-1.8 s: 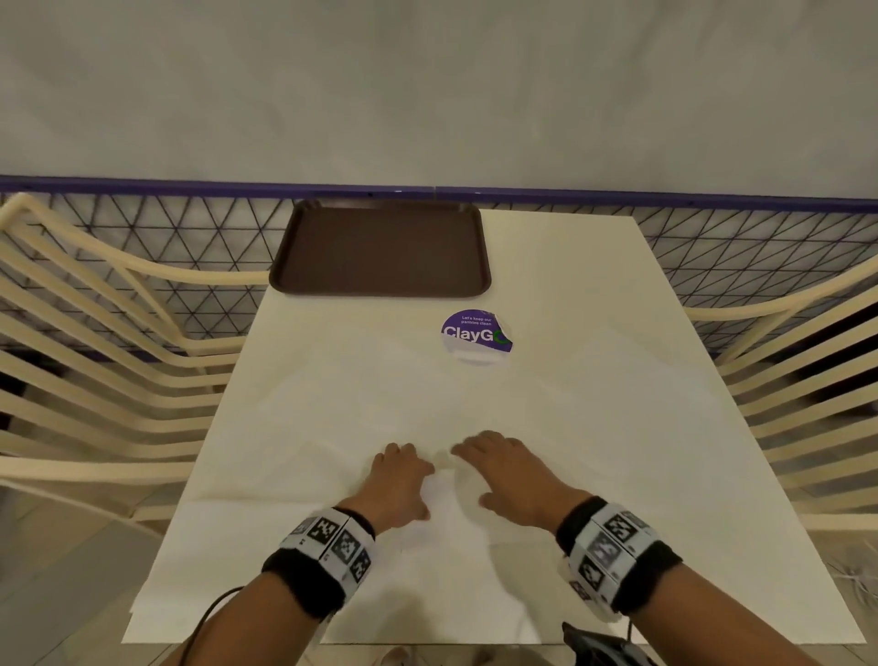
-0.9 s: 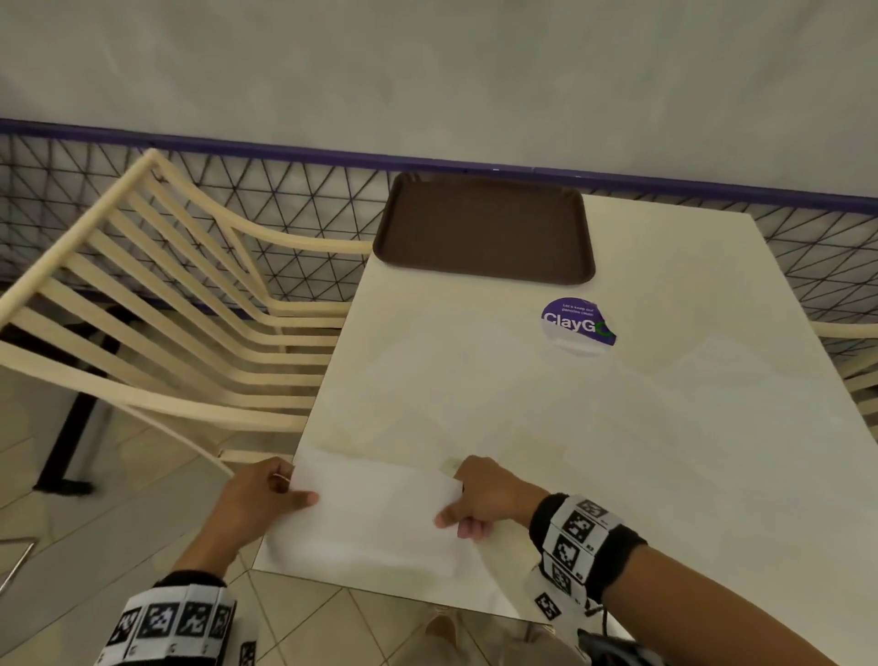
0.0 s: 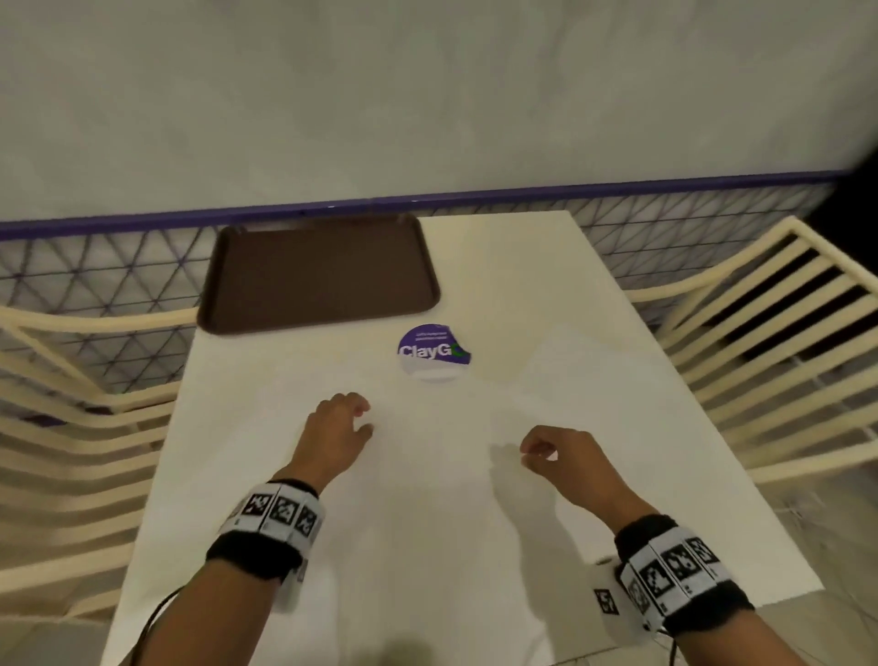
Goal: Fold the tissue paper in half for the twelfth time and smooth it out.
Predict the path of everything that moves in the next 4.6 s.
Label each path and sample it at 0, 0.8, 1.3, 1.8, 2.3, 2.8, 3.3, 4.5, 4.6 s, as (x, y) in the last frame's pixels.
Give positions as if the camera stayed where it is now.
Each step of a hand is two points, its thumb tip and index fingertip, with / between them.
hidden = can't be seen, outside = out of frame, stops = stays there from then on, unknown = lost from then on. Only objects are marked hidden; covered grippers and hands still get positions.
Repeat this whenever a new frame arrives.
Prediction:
white tissue paper: (439, 419) (437, 416) (454, 326) (426, 395) (462, 475) (453, 473) (453, 474) (464, 481) (455, 479)
left hand: (369, 423)/(366, 408) (461, 361)/(458, 361) (473, 301)/(477, 300) (335, 343)/(310, 366) (406, 548)/(415, 544) (381, 459)/(377, 449) (450, 537)/(443, 490) (428, 482)/(420, 441) (425, 470)/(425, 438)
right hand: (523, 460)/(523, 459) (586, 492)/(573, 464) (463, 349)/(463, 328) (499, 343)/(497, 338) (549, 518)/(535, 494) (511, 460)/(539, 462) (513, 459)/(516, 457) (514, 489)/(494, 452) (501, 506)/(475, 442)

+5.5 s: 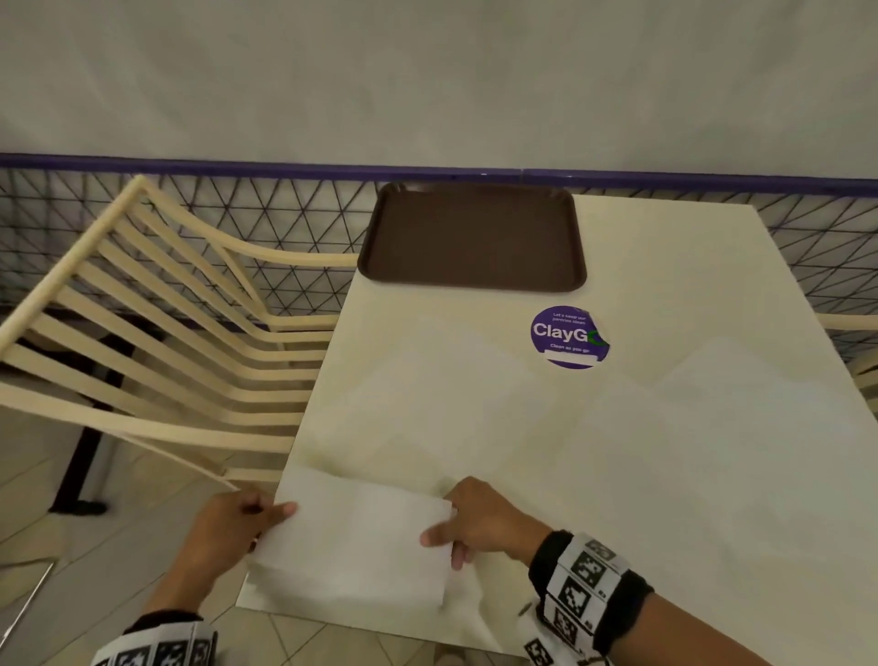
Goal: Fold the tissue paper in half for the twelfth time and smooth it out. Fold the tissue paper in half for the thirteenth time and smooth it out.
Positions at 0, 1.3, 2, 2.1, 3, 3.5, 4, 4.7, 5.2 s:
white tissue paper: (624, 460) (659, 479) (651, 451) (655, 452) (652, 468) (592, 512) (591, 497) stops
left hand: (296, 505)/(275, 530) (605, 444)/(571, 415) (624, 408)/(582, 378) (666, 471)/(622, 380) (526, 475)/(557, 468) (517, 507)/(507, 513) (557, 558)/(556, 527) (528, 544)/(528, 500) (558, 473)/(564, 454)
right hand: (417, 543)/(430, 527) (750, 506)/(742, 499) (629, 458)/(627, 467) (624, 457)/(625, 465) (717, 498)/(725, 492) (651, 530)/(665, 539) (632, 520)/(616, 492) (658, 574)/(642, 575) (610, 491)/(595, 458)

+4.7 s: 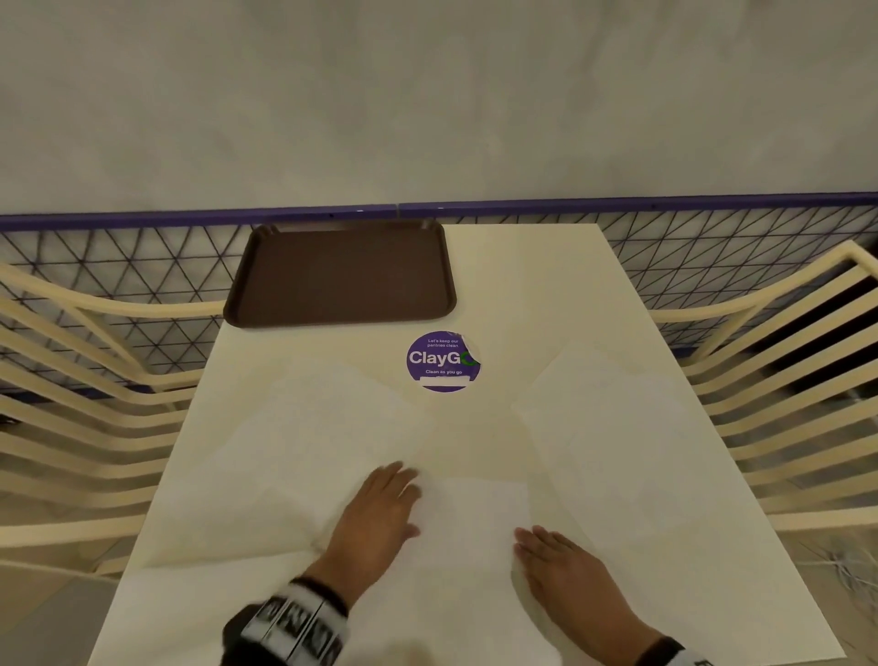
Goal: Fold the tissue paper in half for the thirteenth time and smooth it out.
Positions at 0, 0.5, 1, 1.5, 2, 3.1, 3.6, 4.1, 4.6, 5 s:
white tissue paper: (464, 522) (453, 521) (200, 518) outside outside (129, 660) (149, 640) (223, 600) stops
white tissue paper: (322, 437) (322, 437) (322, 437) (322, 437) (322, 437) (322, 437) (322, 437) (322, 437) (335, 423) (341, 365)
left hand: (409, 580)/(407, 533) (428, 500)/(435, 479) (154, 478)/(158, 482) (99, 566)/(96, 576) (125, 585)/(112, 574) (109, 629)/outside (127, 618)/(112, 599) (272, 408)/(251, 396) (300, 385)/(288, 379) (339, 354)/(327, 345)
right hand: (530, 581)/(520, 585) (479, 508)/(463, 478) (342, 463)/(349, 453) outside outside (266, 575)/(266, 561) (284, 569)/(284, 538) (441, 478)/(438, 471) (464, 473)/(460, 467) (382, 382)/(376, 317)

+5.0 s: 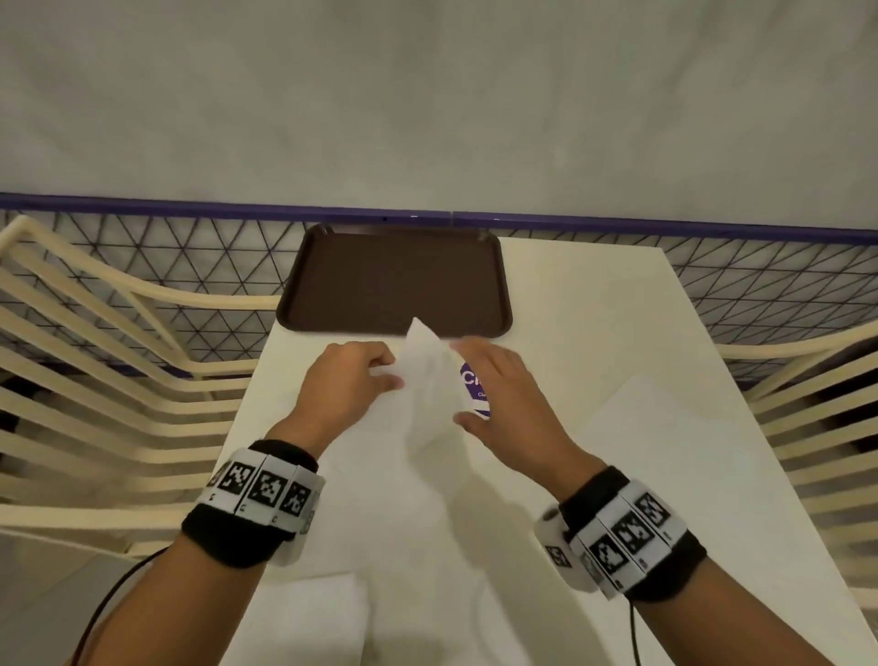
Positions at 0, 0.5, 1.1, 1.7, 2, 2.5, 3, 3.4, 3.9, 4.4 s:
white tissue paper: (418, 398) (523, 436) (557, 547) (552, 554) (538, 557) (537, 557) (543, 562) (553, 565) (481, 617) outside
left hand: (404, 377)/(392, 366) (437, 387)/(431, 395) (468, 616)/(481, 605) (503, 571)/(509, 534) (516, 602)/(502, 600) (507, 625)/(496, 559) (448, 638)/(438, 601) (486, 528)/(484, 491) (393, 539)/(370, 553) (137, 616)/(138, 633)
right hand: (450, 413)/(449, 343) (557, 391)/(564, 387) (602, 607)/(610, 601) (572, 535)/(588, 542) (574, 541)/(594, 552) (507, 637)/(510, 571) (598, 658)/(572, 611) (588, 570)/(564, 519) (500, 517)/(514, 519) (314, 623)/(332, 606)

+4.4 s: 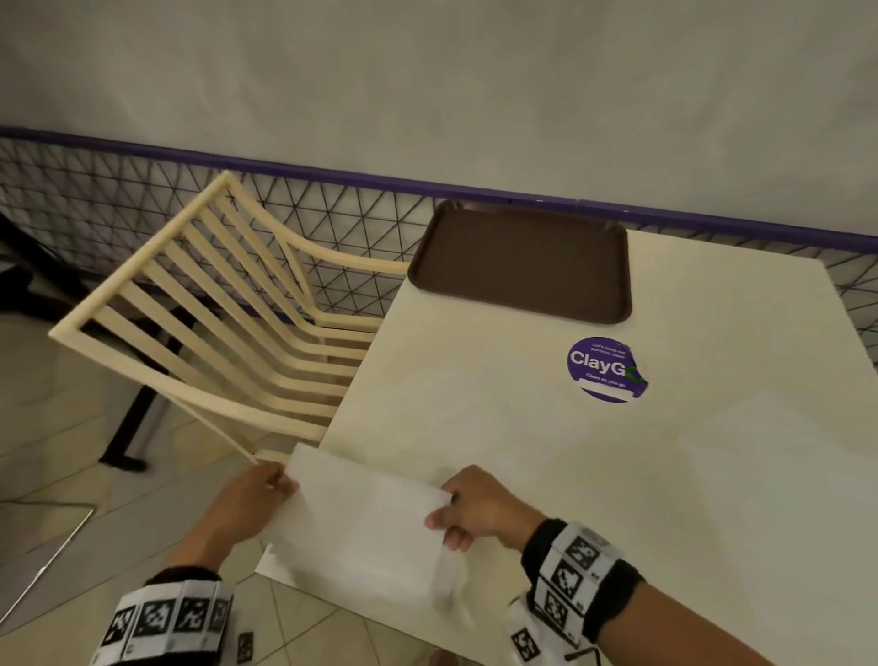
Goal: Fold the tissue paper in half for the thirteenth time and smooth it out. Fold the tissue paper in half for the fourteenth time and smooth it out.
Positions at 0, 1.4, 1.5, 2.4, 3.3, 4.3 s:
white tissue paper: (364, 525) (432, 532) stops
white tissue paper: (425, 419) (425, 419) (416, 422) (595, 453) (686, 427) (624, 513)
left hand: (293, 479)/(292, 492) (387, 422)/(363, 391) (386, 421)/(370, 410) (584, 350)/(556, 287) (627, 388)/(659, 380) (581, 498)/(588, 481)
right hand: (424, 523)/(436, 518) (440, 588)/(434, 570) (447, 586)/(435, 571) (631, 379)/(624, 375) (769, 417)/(777, 414) (665, 507)/(670, 491)

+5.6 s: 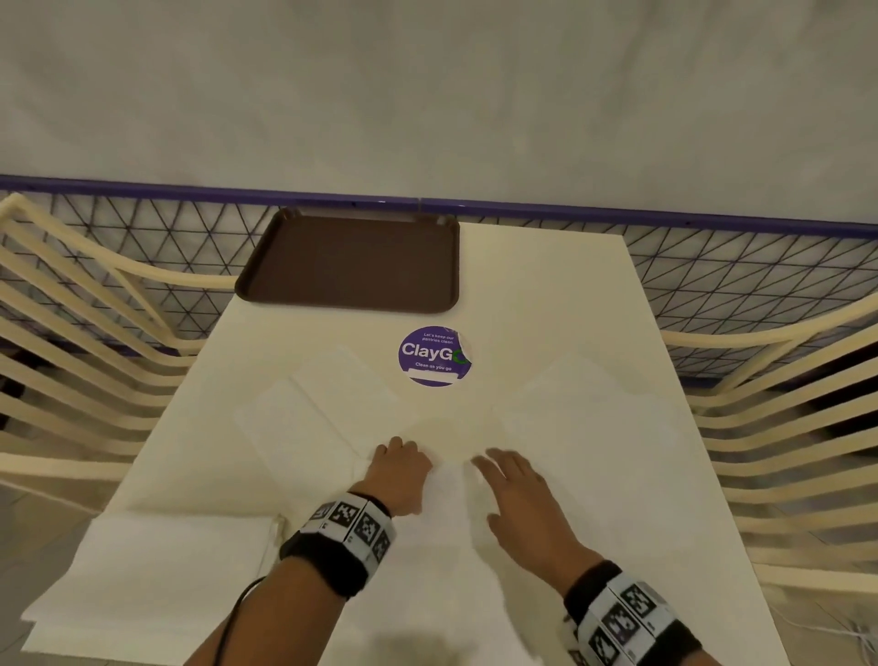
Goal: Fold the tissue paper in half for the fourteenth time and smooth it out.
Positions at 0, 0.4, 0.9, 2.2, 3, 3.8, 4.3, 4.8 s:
white tissue paper: (450, 505) (381, 487) (24, 591) (159, 510) stops
white tissue paper: (318, 419) (318, 419) (318, 419) (318, 419) (373, 415) (409, 398) (424, 492) (419, 476)
left hand: (417, 498)/(422, 460) (351, 478)/(340, 478) (75, 532)/(51, 549) (282, 384)/(280, 372) (382, 363)/(385, 355) (330, 386)/(328, 384) (349, 516)/(329, 520) (418, 526)/(424, 506)
right hand: (489, 504)/(471, 448) (439, 462)/(445, 460) (222, 548)/(241, 551) (387, 506)/(383, 519) (447, 432)/(454, 386) (517, 408)/(511, 399) (502, 533)/(504, 540) (492, 479)/(488, 468)

